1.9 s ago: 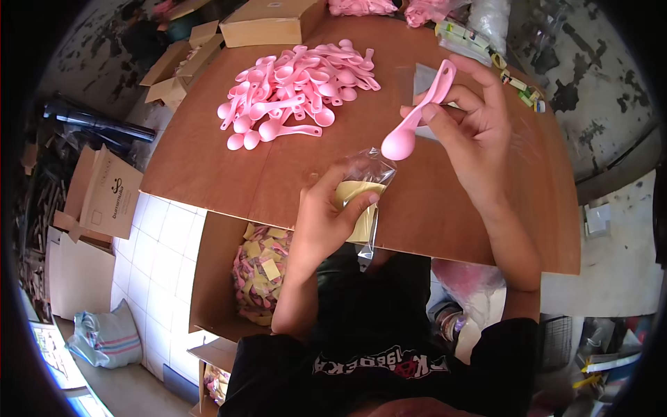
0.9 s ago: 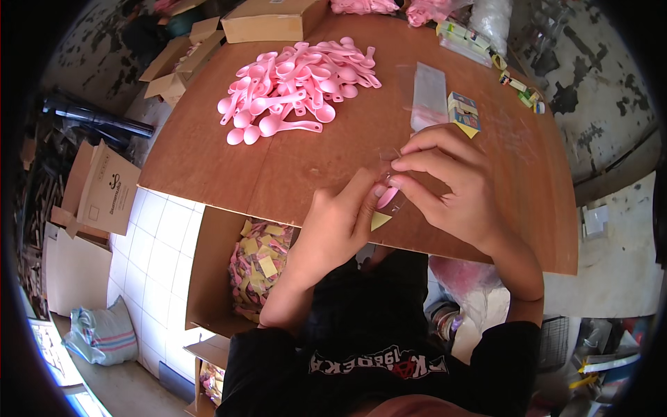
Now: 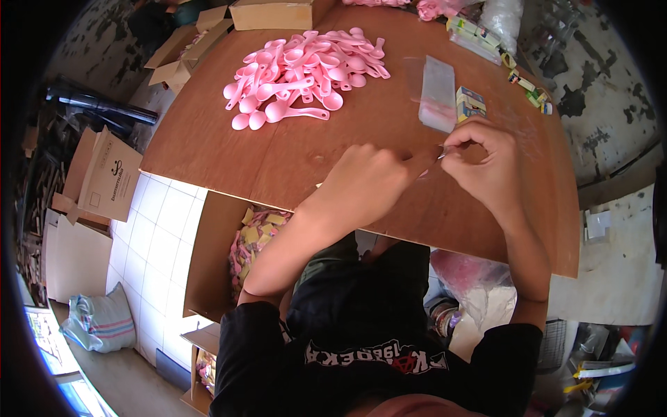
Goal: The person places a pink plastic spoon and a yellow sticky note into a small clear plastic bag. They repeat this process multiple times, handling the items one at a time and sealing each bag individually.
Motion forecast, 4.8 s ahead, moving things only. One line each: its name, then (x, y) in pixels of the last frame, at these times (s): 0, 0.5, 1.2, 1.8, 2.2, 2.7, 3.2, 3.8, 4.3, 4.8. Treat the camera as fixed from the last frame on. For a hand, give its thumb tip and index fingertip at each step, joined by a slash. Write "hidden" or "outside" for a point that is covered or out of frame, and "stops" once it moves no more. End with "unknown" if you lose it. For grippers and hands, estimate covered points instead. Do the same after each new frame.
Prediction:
pink plastic spoon: (423, 174) (434, 170) (411, 148) (414, 150) (415, 155) (430, 150) (419, 140) (408, 141) (401, 147) (397, 149)
small clear plastic bag: (431, 165) (440, 164) (405, 142) (408, 143) (405, 150) (415, 141) (413, 129) (395, 151) (390, 158) (385, 170)
yellow paper card: hidden hidden (395, 171) (401, 164) (396, 176) (410, 170) (403, 153) (391, 172) (387, 178) (383, 180)
left hand: (399, 182)/(428, 156) (408, 169)/(444, 148) (396, 119)/(402, 112) (387, 126)/(391, 119) (381, 120)/(392, 120) (397, 135)/(394, 98) (419, 166)/(406, 110) (399, 153)/(384, 111) (372, 139)/(372, 132) (367, 140)/(369, 131)
right hand: (451, 151)/(455, 144) (546, 129)/(548, 119) (423, 211)/(433, 163) (424, 121)/(423, 114) (447, 112)/(435, 96) (444, 104)/(444, 68) (441, 98)/(440, 65) (417, 140)/(408, 135) (413, 142)/(405, 135) (413, 146)/(405, 136)

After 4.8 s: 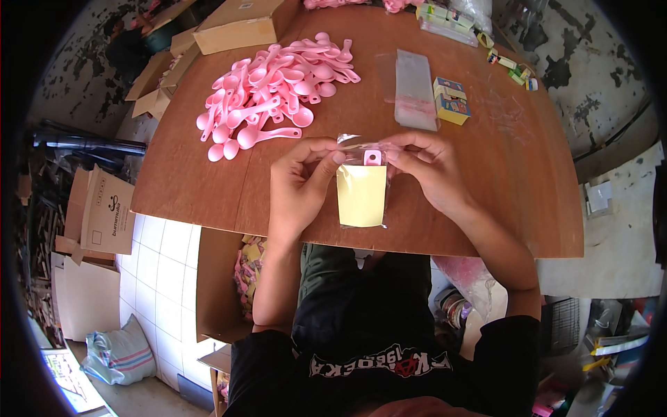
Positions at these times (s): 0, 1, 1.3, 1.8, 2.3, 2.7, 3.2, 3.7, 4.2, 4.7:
small clear plastic bag: hidden hidden hidden (414, 86) (357, 132) (350, 182) (351, 203) (366, 243) (362, 246) (368, 237)
yellow paper card: hidden hidden hidden hidden hidden (452, 95) (453, 98) (425, 139) (425, 157) (425, 157)
left hand: (339, 156)/(340, 145) (339, 164)/(339, 155) (337, 194)/(324, 150) (262, 293)/(247, 272) (340, 209)/(341, 162) (355, 176)/(357, 165) (331, 173)/(337, 163) (345, 166)/(344, 160) (350, 166)/(350, 163) (379, 239)/(381, 185)
right hand: (389, 154)/(380, 144) (381, 180)/(374, 154) (379, 189)/(369, 156) (404, 120)/(404, 102) (394, 195)/(386, 162) (456, 116)/(452, 102) (472, 110)/(471, 103) (467, 119)/(465, 111) (366, 253)/(375, 235) (392, 215)/(394, 204)

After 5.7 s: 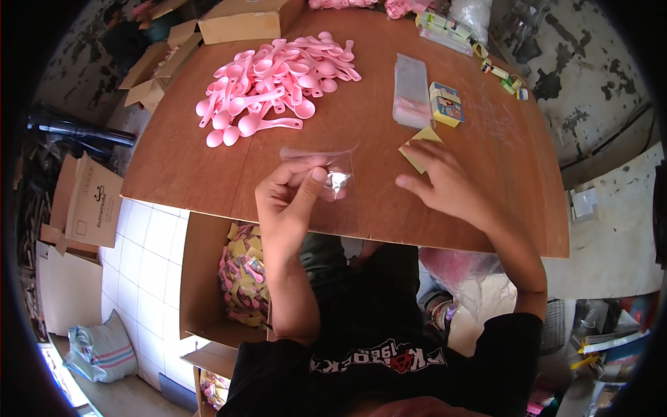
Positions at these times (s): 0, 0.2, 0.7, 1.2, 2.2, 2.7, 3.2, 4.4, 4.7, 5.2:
small clear plastic bag: (325, 182) (318, 175) (326, 168) (346, 166) (372, 199) (370, 200) (368, 190) (360, 197) (320, 185) (305, 176)
yellow paper card: (420, 148) (411, 176) (433, 157) (400, 146) (399, 130) (402, 130) (396, 153) (362, 208) (318, 195) (308, 197)
left hand: (320, 172)/(325, 161) (314, 166)/(321, 157) (318, 166)/(326, 161) (345, 167)/(352, 163) (372, 187)/(381, 186) (375, 189)/(383, 185) (378, 192)/(386, 189) (378, 198)/(358, 144) (331, 183)/(310, 145) (321, 180)/(295, 149)
right hand: (400, 182)/(405, 151) (404, 241)/(406, 197) (466, 150)/(463, 138) (426, 171)/(426, 168) (447, 123)/(446, 108) (444, 124)/(444, 112) (433, 138)/(431, 128) (378, 177)/(363, 173) (354, 146)/(338, 142) (352, 83)/(355, 72)

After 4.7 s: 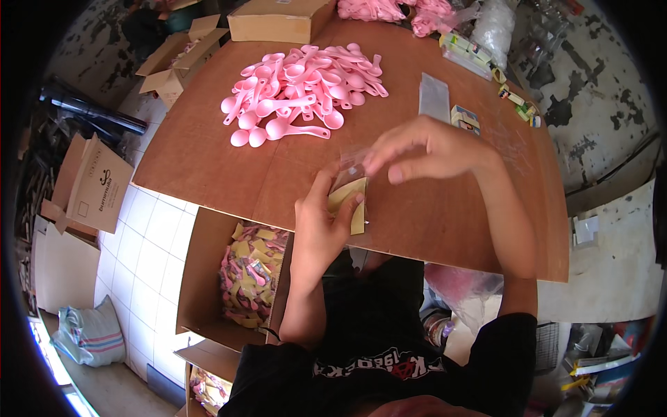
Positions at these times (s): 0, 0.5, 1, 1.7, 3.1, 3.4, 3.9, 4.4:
small clear plastic bag: (349, 196) (335, 186) (356, 193) (396, 210) (446, 173) (439, 187) (438, 185) (448, 199)
yellow paper card: (348, 206) (337, 207) (355, 212) (388, 228) (442, 199) (428, 218) (423, 202) (443, 221)
pink plastic spoon: hidden (376, 85) (415, 86) (433, 172) (455, 176) (448, 195) (445, 194) (462, 195)
left hand: (360, 195)/(345, 156) (351, 192)/(329, 158) (368, 198)/(350, 162) (404, 225)/(398, 177) (454, 169)/(439, 127) (444, 150)/(447, 145) (444, 194)/(452, 172) (442, 174)/(445, 146)
right hand: (389, 162)/(372, 157) (381, 98)/(384, 87) (427, 88)/(426, 83) (463, 143)/(459, 130) (465, 135)/(464, 106) (467, 151)/(467, 144) (471, 179)/(476, 163) (555, 126)/(547, 124)

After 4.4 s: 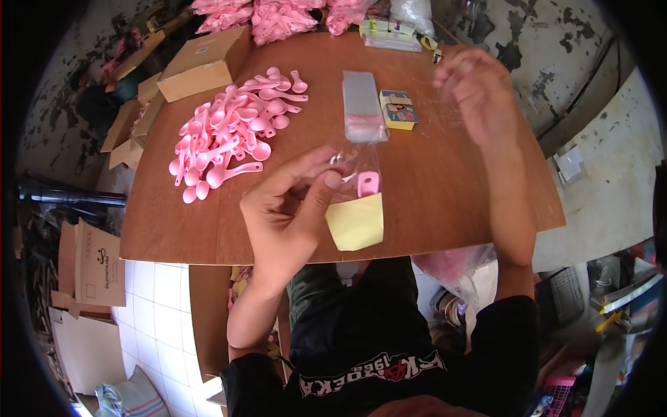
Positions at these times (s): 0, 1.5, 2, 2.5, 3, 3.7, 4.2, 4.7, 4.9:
small clear plastic bag: (354, 198) (331, 183) (333, 196) (329, 218) (323, 222) (317, 257) (248, 307) hidden hidden
yellow paper card: (355, 222) (336, 214) (335, 218) (328, 225) (323, 230) (314, 264) (250, 307) hidden hidden
pink plastic spoon: (368, 189) (349, 177) (347, 184) (343, 193) (337, 196) (331, 234) (257, 308) hidden hidden
left hand: (338, 177)/(334, 147) (342, 198)/(319, 158) (312, 182)/(313, 173) (304, 193)/(309, 181) (299, 197)/(306, 187) (304, 265)/(299, 230) (263, 313)/(248, 296) (359, 319)/(375, 293) (358, 271)/(372, 244)
right hand: (468, 71)/(456, 72) (357, 169)/(348, 157) (354, 175)/(347, 167) (356, 185)/(346, 181) (349, 199)/(340, 190) (352, 206)/(341, 179) (365, 133)/(362, 119) (362, 135)/(366, 115) (364, 134)/(369, 115)

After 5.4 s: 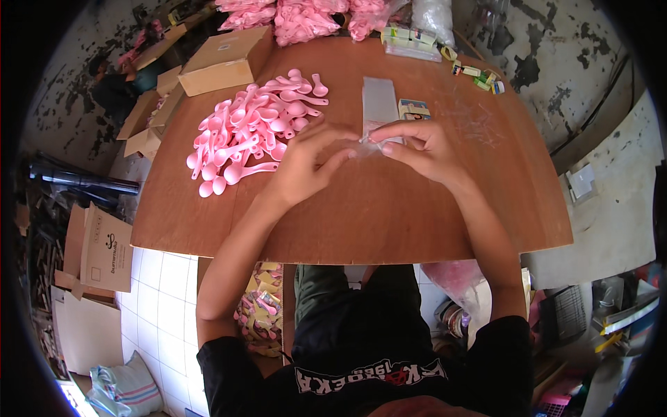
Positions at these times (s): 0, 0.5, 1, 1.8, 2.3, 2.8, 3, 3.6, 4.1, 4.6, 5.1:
small clear plastic bag: (370, 144) (356, 165) (343, 186) (327, 168) (331, 165) (338, 196) (333, 201) (334, 184) (313, 208) (296, 215) (310, 208)
yellow paper card: hidden hidden (407, 112) (424, 113) (364, 149) (330, 206) (324, 213) (318, 192) (301, 228) (288, 244) (303, 236)
pink plastic spoon: hidden hidden hidden hidden hidden hidden hidden hidden hidden (284, 121) (382, 115)
left hand: (349, 158)/(356, 136) (345, 178)/(339, 175) (329, 180)/(337, 159) (311, 168)/(310, 152) (329, 181)/(327, 159) (337, 188)/(339, 166) (337, 190)/(340, 173) (332, 163)/(337, 150) (319, 217)/(316, 191) (306, 231)/(301, 213) (320, 220)/(314, 200)
right hand: (384, 148)/(376, 138) (330, 229)/(327, 166) (369, 207)/(355, 179) (443, 123)/(442, 116) (408, 135)/(403, 123) (368, 189)/(363, 178) (362, 202)/(355, 186) (354, 198)/(341, 169) (338, 200)/(326, 197) (288, 128)/(282, 116) (380, 91)/(369, 100)

